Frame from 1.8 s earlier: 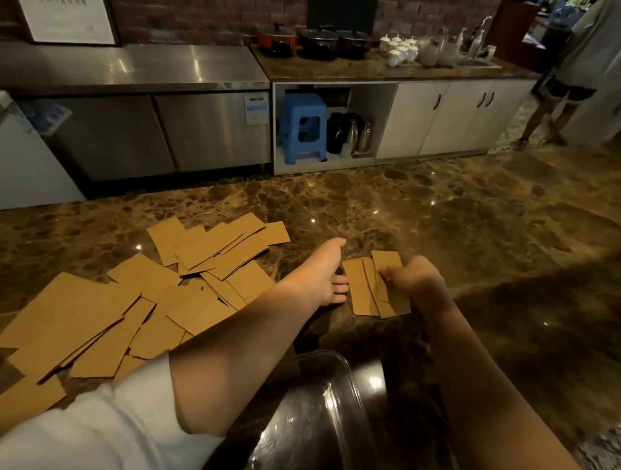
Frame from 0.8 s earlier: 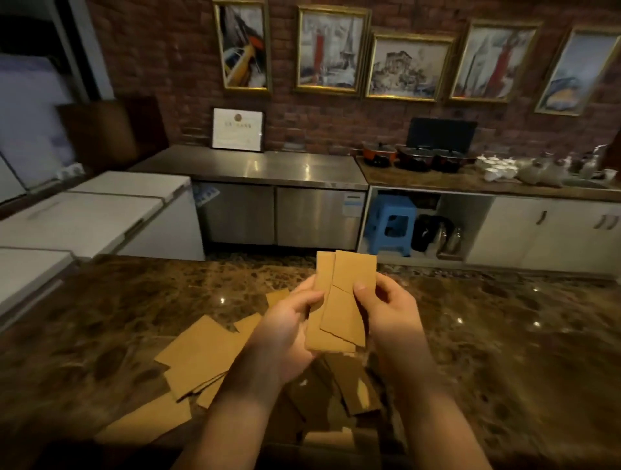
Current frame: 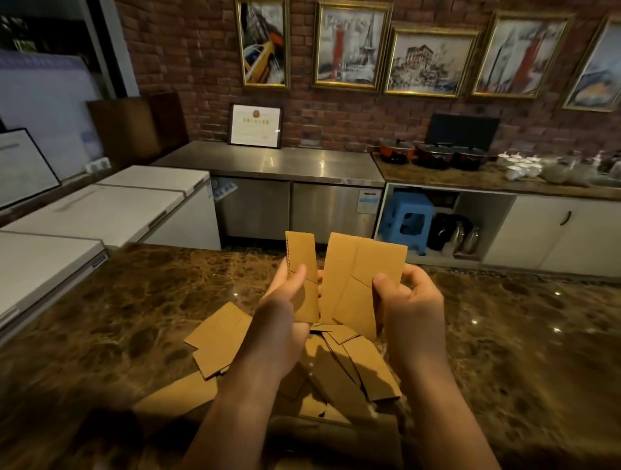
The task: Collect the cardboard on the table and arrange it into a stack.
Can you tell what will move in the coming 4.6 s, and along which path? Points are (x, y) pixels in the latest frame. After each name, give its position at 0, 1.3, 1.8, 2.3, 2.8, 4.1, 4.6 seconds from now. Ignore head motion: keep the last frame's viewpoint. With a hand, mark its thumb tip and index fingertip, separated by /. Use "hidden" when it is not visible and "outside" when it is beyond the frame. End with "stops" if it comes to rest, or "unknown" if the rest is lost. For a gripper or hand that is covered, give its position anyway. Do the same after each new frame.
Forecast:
stack of brown cardboard sleeves: (347, 281) (316, 288) (312, 278) (333, 276) (323, 261) (337, 287) (328, 330)
left hand: (321, 300)/(282, 264) (302, 278)/(312, 269) (300, 270)/(300, 256) (328, 287)/(320, 263) (294, 266)/(291, 251) (346, 291)/(354, 287) (336, 299)/(348, 284)
right hand: (381, 270)/(382, 264) (365, 309)/(352, 299) (400, 263)/(394, 254) (371, 272)/(367, 266) (383, 269)/(385, 258) (340, 281)/(351, 271) (342, 281)/(333, 277)

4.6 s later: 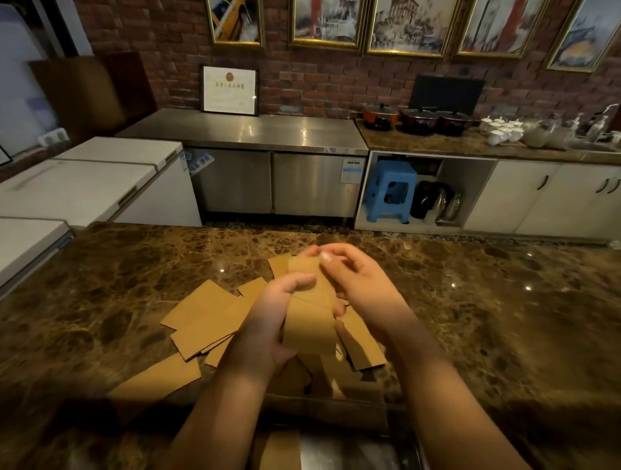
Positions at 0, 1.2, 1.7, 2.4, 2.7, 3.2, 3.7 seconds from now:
stack of brown cardboard sleeves: (310, 305) (283, 294) (282, 270) (280, 269) (285, 286) (287, 280) (272, 249)
bunch of brown cardboard sleeves: hidden (389, 298) (353, 283) (356, 264) (343, 232) (355, 271) (382, 248)
left hand: (317, 272)/(330, 257) (280, 262)/(283, 249) (286, 234)/(274, 235) (282, 227)/(270, 220) (271, 227)/(314, 259) (297, 266)/(312, 237) (264, 235)/(291, 222)
right hand: (324, 253)/(314, 249) (377, 290)/(377, 284) (330, 264)/(333, 250) (350, 249)/(353, 239) (351, 254)/(356, 232) (347, 275)/(341, 259) (372, 243)/(387, 226)

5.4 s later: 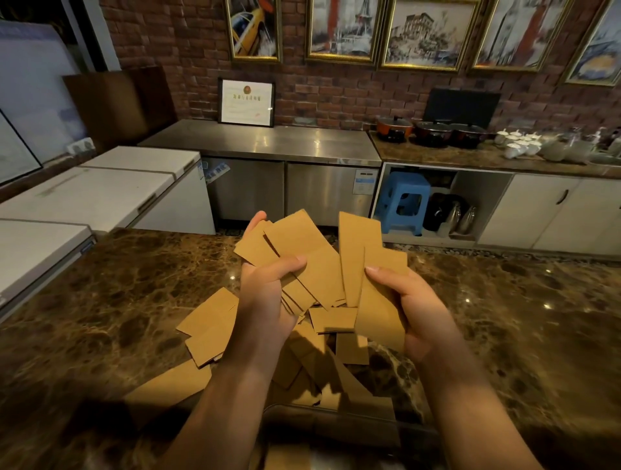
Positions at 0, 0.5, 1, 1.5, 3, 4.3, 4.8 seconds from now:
stack of brown cardboard sleeves: (286, 269) (298, 319) (304, 316) (306, 287) (319, 269) (287, 294) (276, 288)
bunch of brown cardboard sleeves: (374, 286) (383, 281) (382, 280) (387, 293) (375, 298) hidden hidden
pair of brown cardboard sleeves: hidden hidden hidden hidden hidden (341, 289) (316, 291)
left hand: (304, 260)/(265, 212) (289, 239)/(337, 257) (322, 269)/(344, 275) (303, 253)/(292, 224) (316, 247)/(315, 225) (288, 261)/(293, 252) (275, 256)/(279, 247)
right hand: (364, 270)/(363, 260) (370, 283)/(366, 253) (367, 270)/(364, 255) (363, 269)/(364, 258) (367, 259)/(355, 243) (353, 295)/(360, 275) (319, 303)/(322, 274)

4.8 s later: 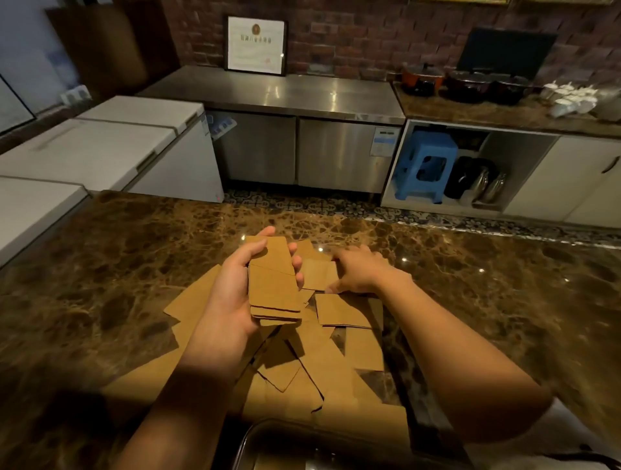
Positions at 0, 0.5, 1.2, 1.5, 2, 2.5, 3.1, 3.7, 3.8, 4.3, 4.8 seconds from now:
stack of brown cardboard sleeves: (273, 277) (289, 280) (301, 275) (304, 287) (296, 275) (289, 270) (299, 277) (297, 284) (297, 280) (297, 279) (321, 294)
pair of brown cardboard sleeves: (322, 273) (376, 248) (367, 249) (348, 261) (341, 314) (365, 288) (374, 244) (337, 267) (336, 258) (377, 270) hidden
left hand: (272, 239)/(278, 227) (285, 240)/(290, 225) (318, 244)/(315, 207) (306, 227)/(326, 237) (303, 245)/(309, 217) (287, 229)/(299, 211) (306, 237)/(311, 207) (310, 256)/(301, 214) (303, 254)/(289, 211) (279, 223)/(304, 218) (324, 243)/(332, 230)
right hand: (326, 288)/(330, 253) (374, 233)/(375, 227) (372, 247)/(370, 233) (358, 269)/(376, 256) (349, 300)/(355, 297) (370, 283)/(381, 282) (374, 249)/(381, 228) (344, 277)/(356, 249) (350, 269)/(363, 251) (390, 241)/(382, 234) (330, 254)/(332, 265)

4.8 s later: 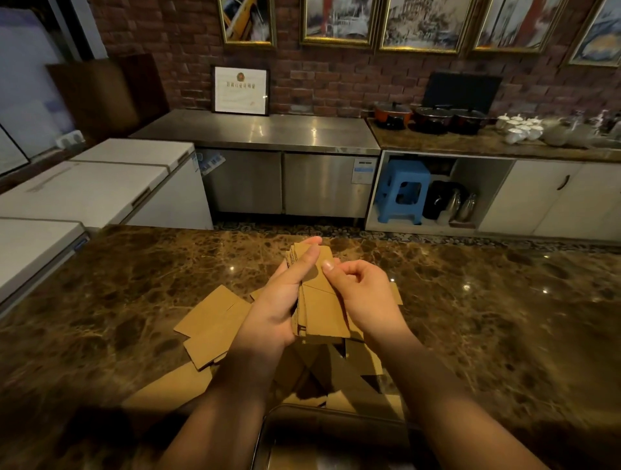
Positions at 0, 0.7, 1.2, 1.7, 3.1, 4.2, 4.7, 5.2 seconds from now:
stack of brown cardboard sleeves: (320, 294) (285, 296) (289, 299) (286, 299) (307, 291) (333, 274) (440, 306) (445, 333)
few brown cardboard sleeves: (394, 294) (361, 289) (342, 310) (347, 307) (360, 279) hidden hidden hidden
left hand: (321, 250)/(326, 241) (280, 250)/(294, 262) (286, 253)/(300, 260) (279, 257)/(283, 258) (310, 275)/(312, 243) (335, 270)/(321, 231) (427, 280)/(407, 248) (422, 301)/(435, 308)
right hand: (326, 260)/(328, 270) (367, 294)/(375, 272) (348, 321)/(352, 304) (348, 318)/(358, 301) (355, 280)/(343, 273) (344, 289)/(356, 258) (434, 322)/(456, 300) (473, 325)/(477, 319)

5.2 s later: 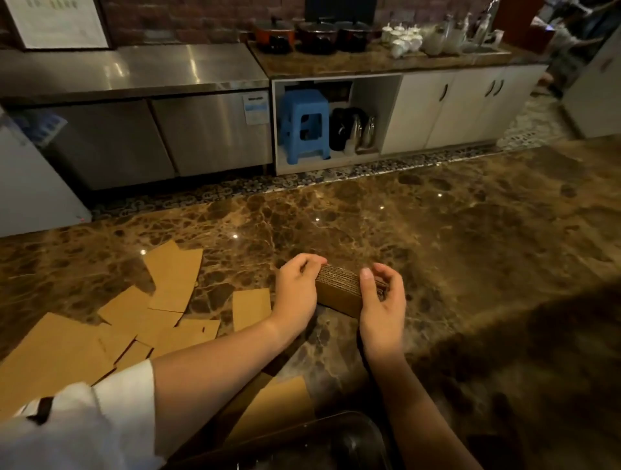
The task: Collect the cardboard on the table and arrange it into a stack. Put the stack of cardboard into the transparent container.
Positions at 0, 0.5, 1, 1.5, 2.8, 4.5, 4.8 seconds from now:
stack of brown cardboard sleeves: (342, 288) (342, 287) (338, 291) (336, 284) outside outside outside
left hand: (315, 258)/(329, 262) (307, 243)/(323, 241) (307, 257)/(323, 254) (320, 247)/(317, 236) outside/(59, 462) outside (105, 440)/(112, 418)
right hand: (367, 271)/(371, 262) (386, 268)/(379, 253) (373, 276)/(363, 259) (331, 295)/(343, 271) outside/(122, 421) outside (233, 381)/(228, 363)

